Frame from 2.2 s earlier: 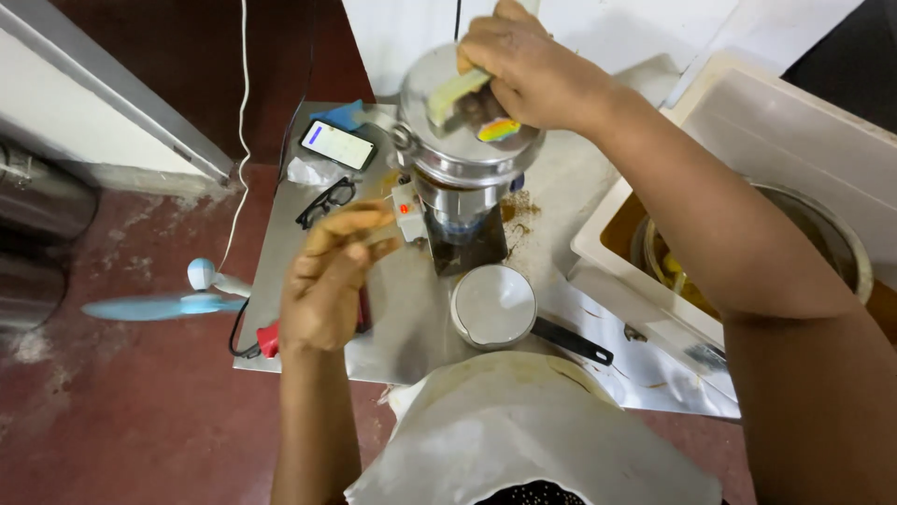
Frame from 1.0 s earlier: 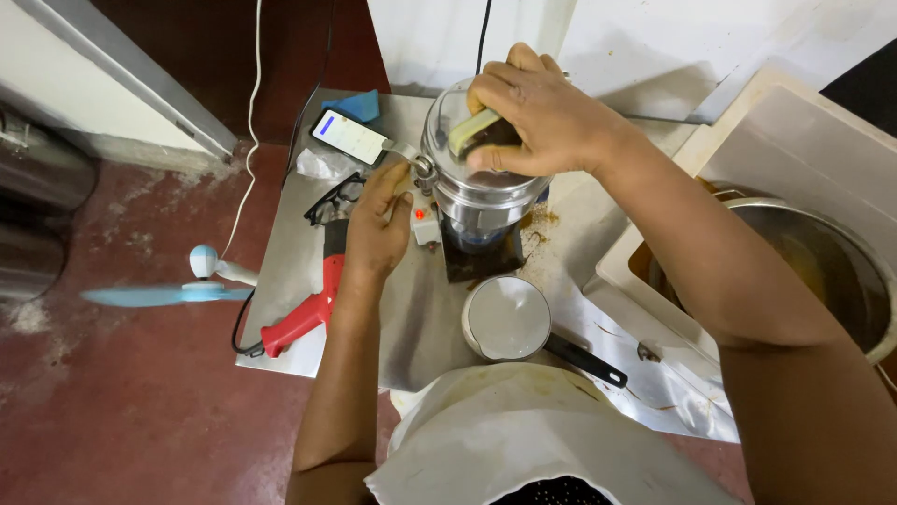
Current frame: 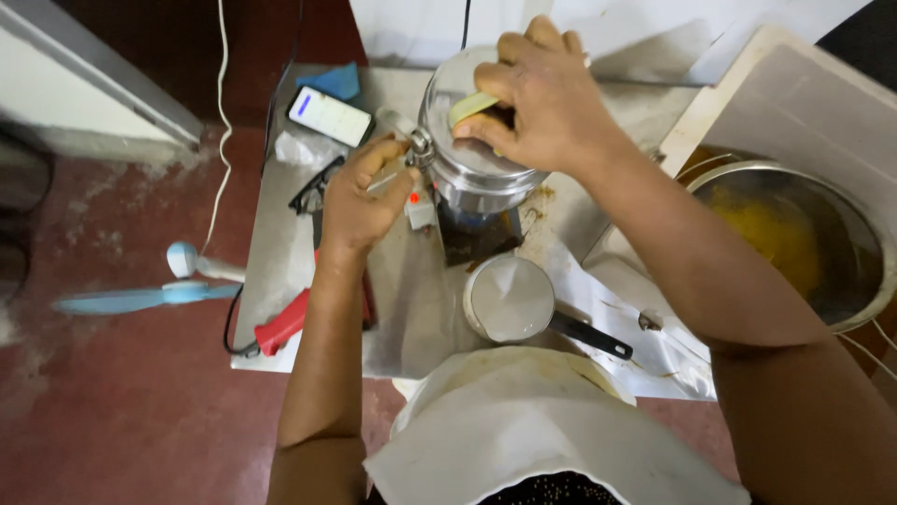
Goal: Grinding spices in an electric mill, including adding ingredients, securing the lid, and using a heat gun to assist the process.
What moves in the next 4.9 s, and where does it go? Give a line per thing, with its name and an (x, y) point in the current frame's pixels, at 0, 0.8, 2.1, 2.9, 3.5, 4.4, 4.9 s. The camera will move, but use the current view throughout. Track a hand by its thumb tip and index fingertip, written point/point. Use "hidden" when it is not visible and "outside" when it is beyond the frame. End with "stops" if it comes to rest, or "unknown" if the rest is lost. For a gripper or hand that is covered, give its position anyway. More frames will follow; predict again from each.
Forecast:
steel grinder lid with pale yellow handle: (486, 112) (461, 118) (471, 124) (481, 111) (492, 96) (487, 114) (480, 113)
left hand: (414, 172)/(409, 147) (414, 181)/(400, 154) (528, 77)/(486, 84) (532, 73)/(495, 77) (432, 190)/(404, 157) (426, 171)/(418, 141) (410, 164)/(409, 133)
right hand: (455, 136)/(493, 103) (562, 125)/(563, 91) (554, 127)/(563, 110) (541, 123)/(548, 84) (558, 123)/(558, 99) (466, 120)/(464, 92) (443, 127)/(451, 114)

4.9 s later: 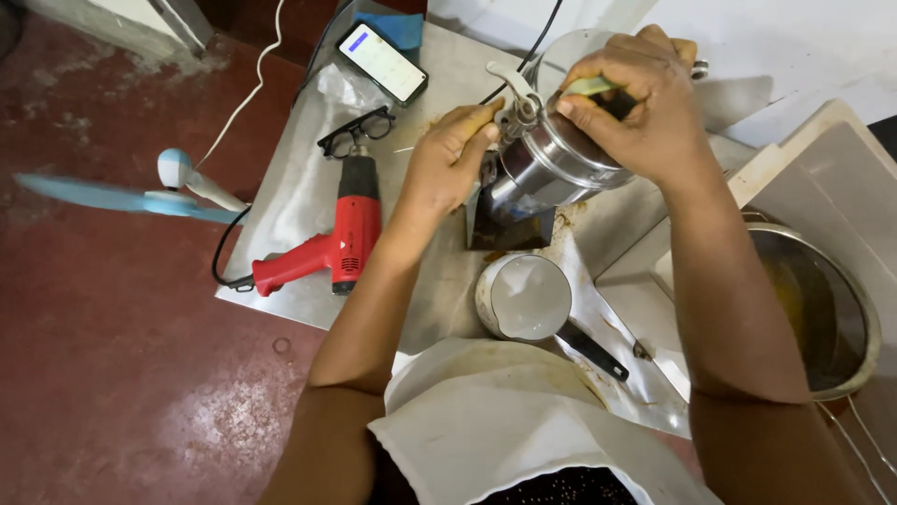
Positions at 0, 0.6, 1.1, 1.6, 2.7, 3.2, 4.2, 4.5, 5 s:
left hand: (493, 131)/(500, 99) (512, 154)/(504, 140) (509, 151)/(502, 140) (505, 136)/(499, 138) (502, 121)/(496, 127) (502, 118)/(492, 128) (500, 133)/(478, 122) (487, 138)/(472, 125) (493, 140)/(481, 136)
right hand: (554, 101)/(566, 90) (558, 102)/(570, 95) (556, 97)/(567, 91) (557, 95)/(566, 87) (565, 103)/(573, 93) (556, 89)/(566, 87) (643, 134)/(653, 92) (641, 131)/(653, 99) (643, 122)/(644, 110)

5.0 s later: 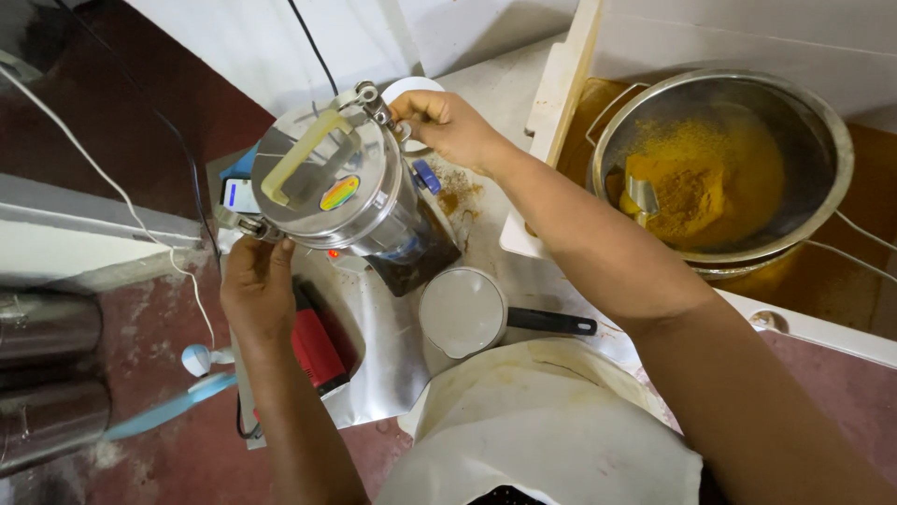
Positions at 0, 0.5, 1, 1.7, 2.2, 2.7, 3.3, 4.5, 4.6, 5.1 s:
steel grinder lid with pale yellow handle: (321, 168) (325, 161) (333, 157) (339, 165) (337, 165) (323, 155) stops
left hand: (285, 242)/(277, 244) (313, 153)/(274, 109) (312, 127)/(302, 107) (354, 122)/(321, 132) (350, 147)/(313, 134) (294, 247)/(215, 216) (306, 228)/(286, 234) (300, 230)/(293, 226) (297, 228)/(288, 227) (278, 244)/(265, 244)
right hand: (402, 128)/(384, 126) (410, 140)/(405, 133) (399, 144)/(406, 140) (404, 145)/(412, 136) (412, 141)/(396, 120) stops

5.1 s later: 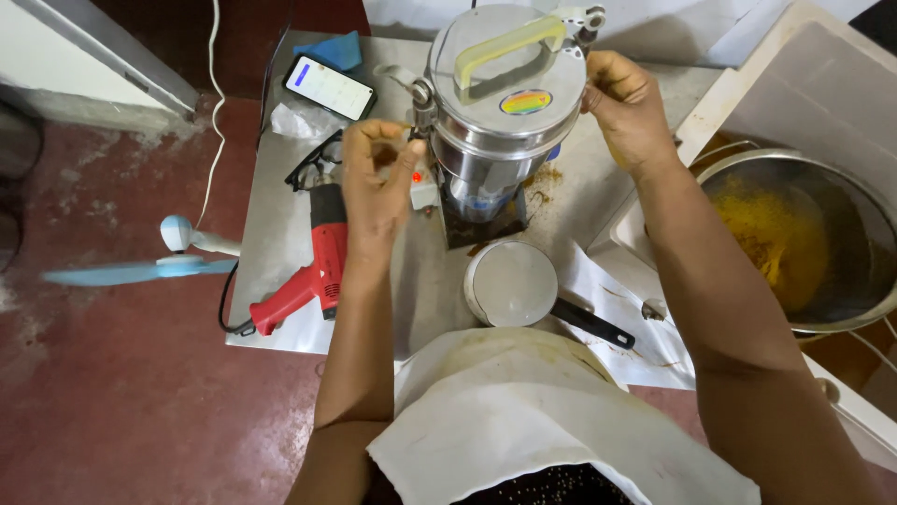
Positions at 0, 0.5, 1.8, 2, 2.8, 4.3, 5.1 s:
steel grinder lid with pale yellow handle: (507, 70) (507, 70) (507, 70) (511, 91) (502, 91) (508, 74) (508, 74)
left hand: (417, 143)/(400, 137) (402, 140)/(393, 137) (529, 36)/(523, 13) (539, 53)/(522, 31) (542, 54)/(499, 52) (441, 97)/(401, 89) (402, 113)/(371, 59)
right hand: (577, 86)/(575, 72) (579, 87)/(576, 68) (567, 93)/(567, 77) (555, 90)/(552, 64) (563, 96)/(579, 91) (571, 85)/(571, 61) (571, 94)/(568, 76)

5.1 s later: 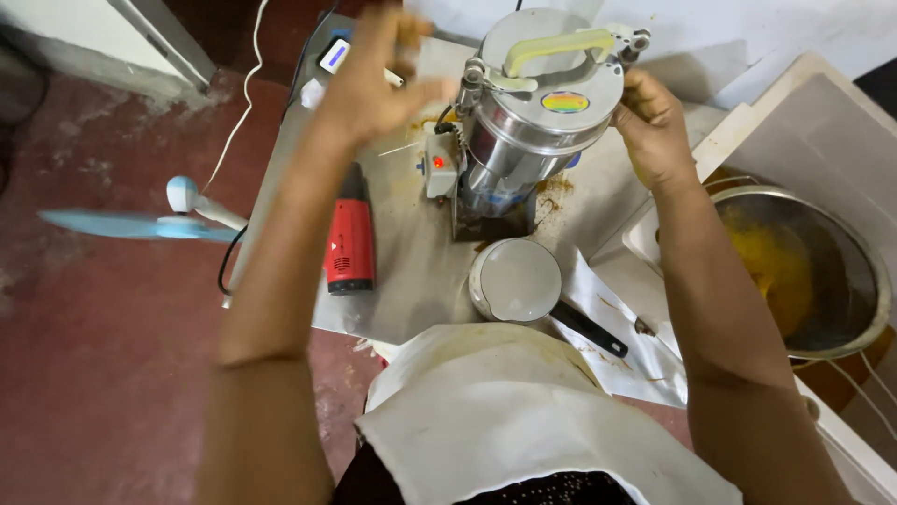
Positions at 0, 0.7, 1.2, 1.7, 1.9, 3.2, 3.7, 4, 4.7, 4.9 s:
steel grinder lid with pale yellow handle: (551, 72) (551, 72) (551, 72) (541, 73) (533, 75) (542, 71) (548, 80) (532, 77) stops
left hand: (453, 87)/(429, 34) (493, 75)/(485, 65) (473, 76)/(461, 40) (458, 123)/(457, 84) (465, 127)/(456, 81) (454, 126)/(462, 91) (480, 147)/(457, 121) (475, 138)/(453, 117) (466, 136)/(439, 121) (456, 135)/(456, 134)
right hand: (603, 101)/(603, 84) (620, 90)/(612, 84) (620, 91)/(616, 80) (507, 72)/(494, 51) (505, 78)/(488, 68) (503, 74)/(533, 80) (518, 81)/(546, 85) (513, 75)/(525, 83) (539, 61)/(540, 45) (528, 60)/(526, 60)

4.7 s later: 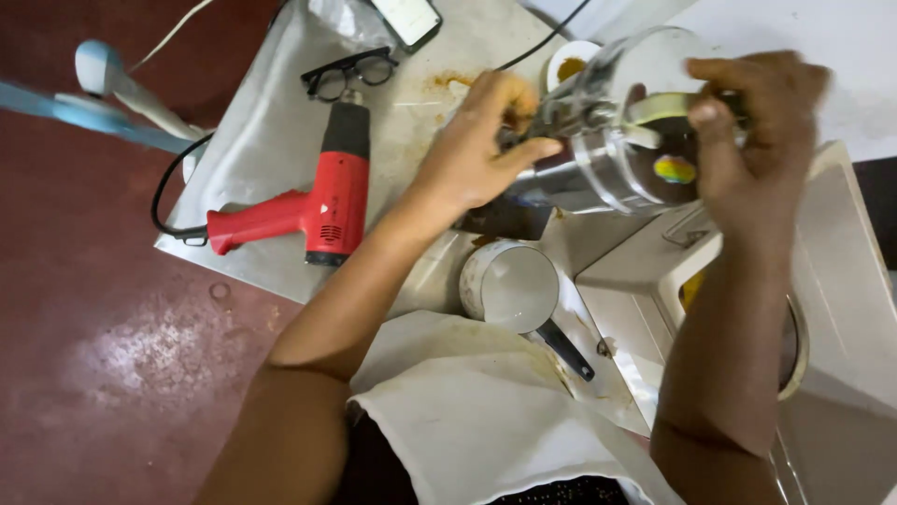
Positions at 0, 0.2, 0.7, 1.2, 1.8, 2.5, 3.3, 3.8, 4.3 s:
left hand: (557, 145)/(528, 115) (547, 141)/(544, 139) (550, 137)/(549, 127) (547, 132)/(546, 123) (566, 141)/(536, 130) (558, 123)/(539, 121) (553, 128)/(551, 116) (558, 133)/(552, 127) (550, 126)/(546, 131)
right hand: (704, 103)/(695, 76) (704, 102)/(669, 87) (709, 93)/(673, 80) (711, 73)/(693, 102) (696, 57)/(703, 104) (708, 71)/(704, 104) (605, 168)/(632, 113) (679, 92)/(672, 87) (678, 86)/(668, 75)

